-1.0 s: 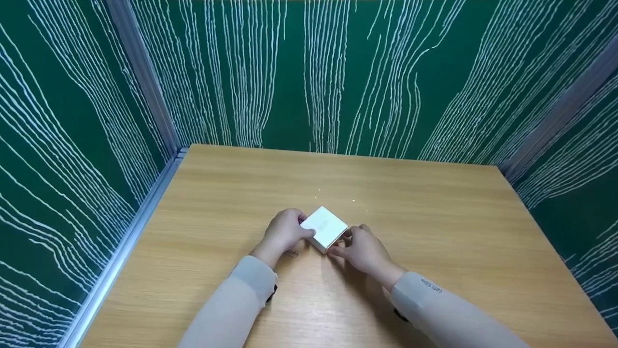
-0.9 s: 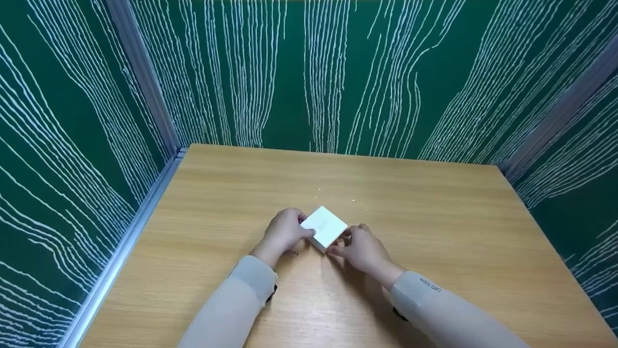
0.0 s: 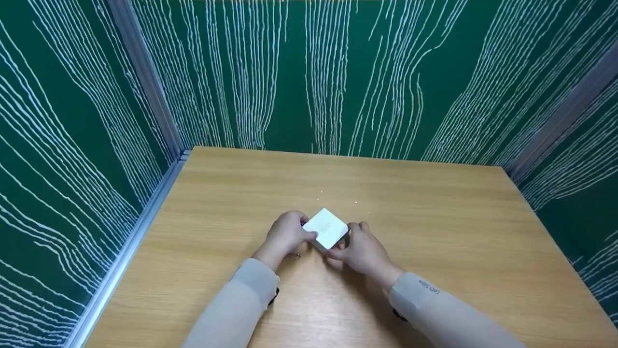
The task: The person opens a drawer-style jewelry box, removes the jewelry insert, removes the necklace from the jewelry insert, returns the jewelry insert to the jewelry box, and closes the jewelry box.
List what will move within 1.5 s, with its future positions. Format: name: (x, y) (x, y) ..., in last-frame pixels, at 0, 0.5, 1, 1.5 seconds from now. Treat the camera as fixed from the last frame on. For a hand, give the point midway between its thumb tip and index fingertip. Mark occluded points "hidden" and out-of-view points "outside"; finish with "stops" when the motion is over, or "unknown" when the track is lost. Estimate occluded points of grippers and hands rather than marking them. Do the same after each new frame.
white drawer-style jewelry box: (325, 229) (327, 228) (340, 231) (353, 238)
left hand: (326, 228) (328, 228) (341, 230) (354, 237)
right hand: (348, 239) (349, 242) (363, 247) (377, 253)

